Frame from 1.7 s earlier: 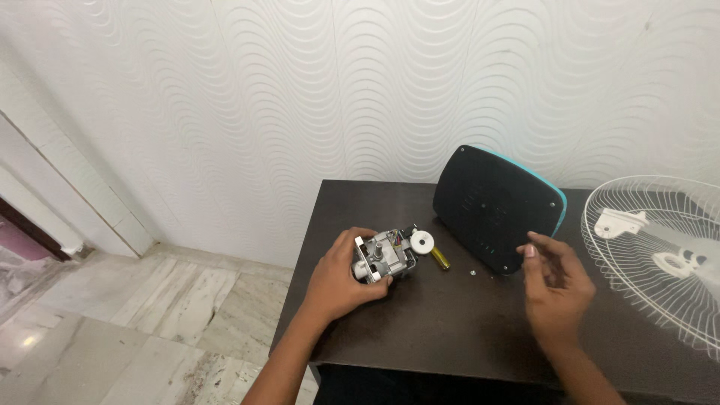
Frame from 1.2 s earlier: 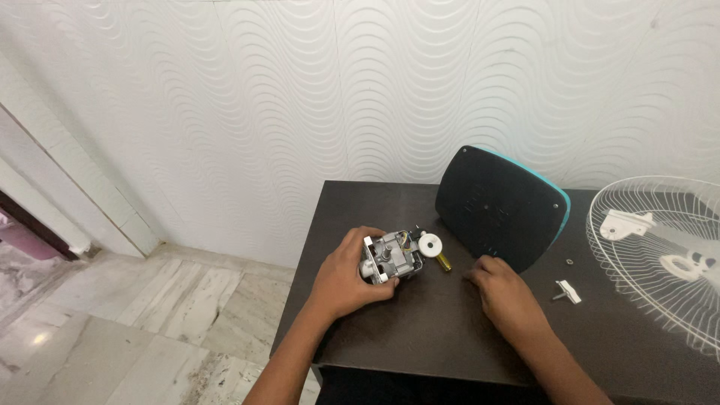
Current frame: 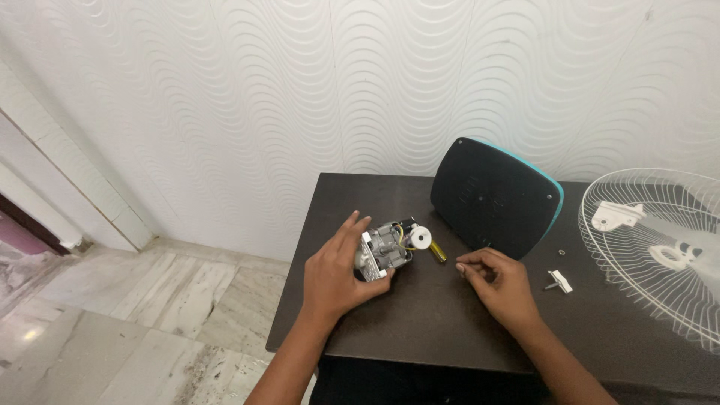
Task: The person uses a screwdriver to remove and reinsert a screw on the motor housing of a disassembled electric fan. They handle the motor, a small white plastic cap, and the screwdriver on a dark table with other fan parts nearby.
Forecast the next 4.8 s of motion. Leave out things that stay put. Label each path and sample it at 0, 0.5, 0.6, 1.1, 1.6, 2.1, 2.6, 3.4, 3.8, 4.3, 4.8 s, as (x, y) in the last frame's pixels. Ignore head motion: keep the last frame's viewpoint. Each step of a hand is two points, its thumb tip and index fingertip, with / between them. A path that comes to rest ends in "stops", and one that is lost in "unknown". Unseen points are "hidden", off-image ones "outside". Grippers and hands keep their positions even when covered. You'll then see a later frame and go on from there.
small metal screw: (459, 266) (438, 240) (438, 237) (426, 239) (429, 246) stops
right hand: (461, 269)/(459, 261) (444, 246)/(438, 237) (443, 244)/(439, 234) (431, 248)/(429, 236) (435, 252)/(433, 243) (433, 251)/(432, 241) (433, 252)/(434, 247) stops

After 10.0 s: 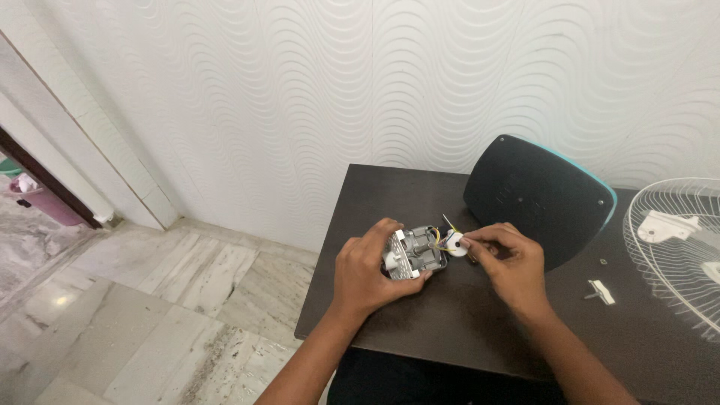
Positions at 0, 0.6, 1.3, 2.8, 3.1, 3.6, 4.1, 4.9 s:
yellow screwdriver: (451, 225) (451, 225) (451, 225) (451, 225) (451, 225) (451, 225) (451, 225) (499, 247)
small metal screw: (461, 240) (463, 245) (461, 245) (457, 244) (460, 246) (461, 247) (457, 246) (446, 233)
right hand: (468, 245)/(467, 239) (468, 255)/(465, 244) (466, 255)/(467, 244) (464, 258)/(462, 247) (463, 258)/(465, 250) (462, 260)/(470, 253) (473, 256)/(473, 246) (489, 245)/(497, 237)

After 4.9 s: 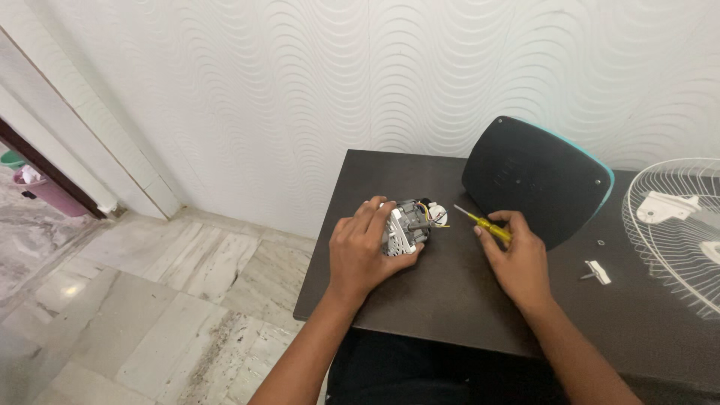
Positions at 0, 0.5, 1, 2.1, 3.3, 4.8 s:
yellow screwdriver: (485, 224) (493, 225) (505, 222) (498, 226) (471, 233) (465, 231)
left hand: (419, 247)/(390, 206) (415, 246)/(400, 201) (415, 237)/(403, 191) (420, 239)/(405, 192) (415, 245)/(406, 198) (414, 247)/(411, 202)
right hand: (483, 228)/(492, 220) (486, 227)/(489, 212) (493, 224)/(497, 215) (489, 228)/(491, 219) (470, 243)/(483, 234) (469, 237)/(479, 235)

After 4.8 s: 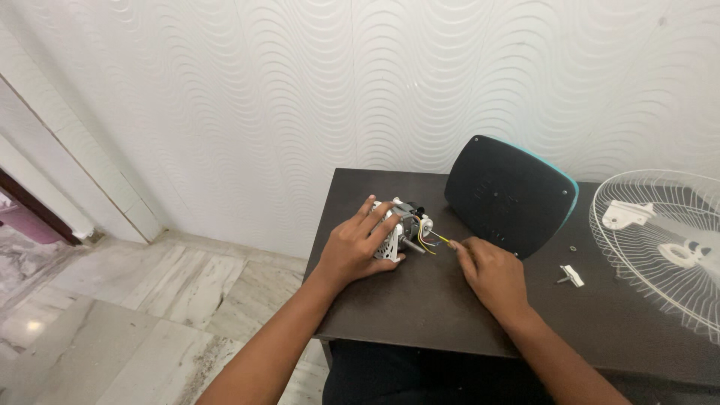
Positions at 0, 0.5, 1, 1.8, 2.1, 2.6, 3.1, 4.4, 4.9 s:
left hand: (402, 260)/(398, 217) (400, 261)/(396, 219) (398, 262)/(395, 222) (399, 263)/(394, 225) (398, 263)/(394, 227) (409, 275)/(401, 222) (424, 237)/(401, 203) (406, 245)/(419, 213) (403, 239)/(412, 209)
right hand: (453, 248)/(462, 246) (454, 251)/(465, 242) (455, 255)/(464, 246) (451, 257)/(460, 249) (449, 256)/(453, 243) (449, 256)/(455, 249) (445, 258)/(451, 249) (446, 243)/(443, 261) (447, 261)/(445, 244)

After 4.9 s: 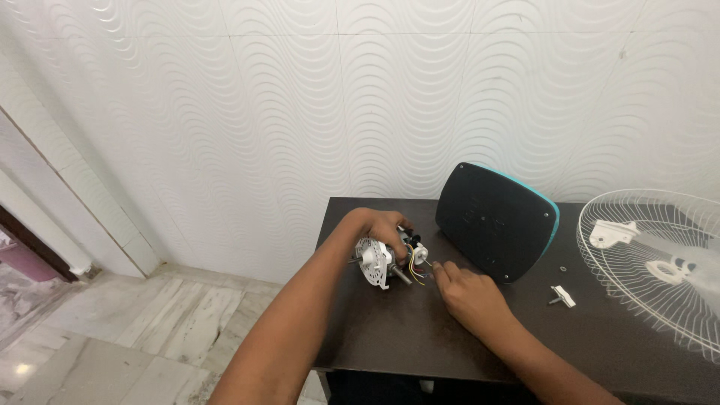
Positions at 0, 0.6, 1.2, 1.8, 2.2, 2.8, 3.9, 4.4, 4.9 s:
yellow screwdriver: (432, 266) (434, 269) (433, 267) (433, 270) (434, 269) (432, 267) (573, 304) (591, 294) (594, 304)
left hand: (398, 261)/(407, 231) (399, 263)/(408, 233) (399, 264)/(406, 235) (401, 266)/(412, 239) (401, 267)/(411, 235) (402, 268)/(410, 237) (402, 229)/(385, 220) (387, 224)/(376, 220) (347, 205)/(350, 208)
right hand: (441, 282)/(439, 265) (439, 265)/(435, 273) (447, 284)/(440, 264) (437, 272)/(437, 270) (437, 269)/(435, 276) (444, 284)/(440, 267) (572, 318)/(579, 309) (588, 323)/(595, 312) (535, 270)/(569, 243)

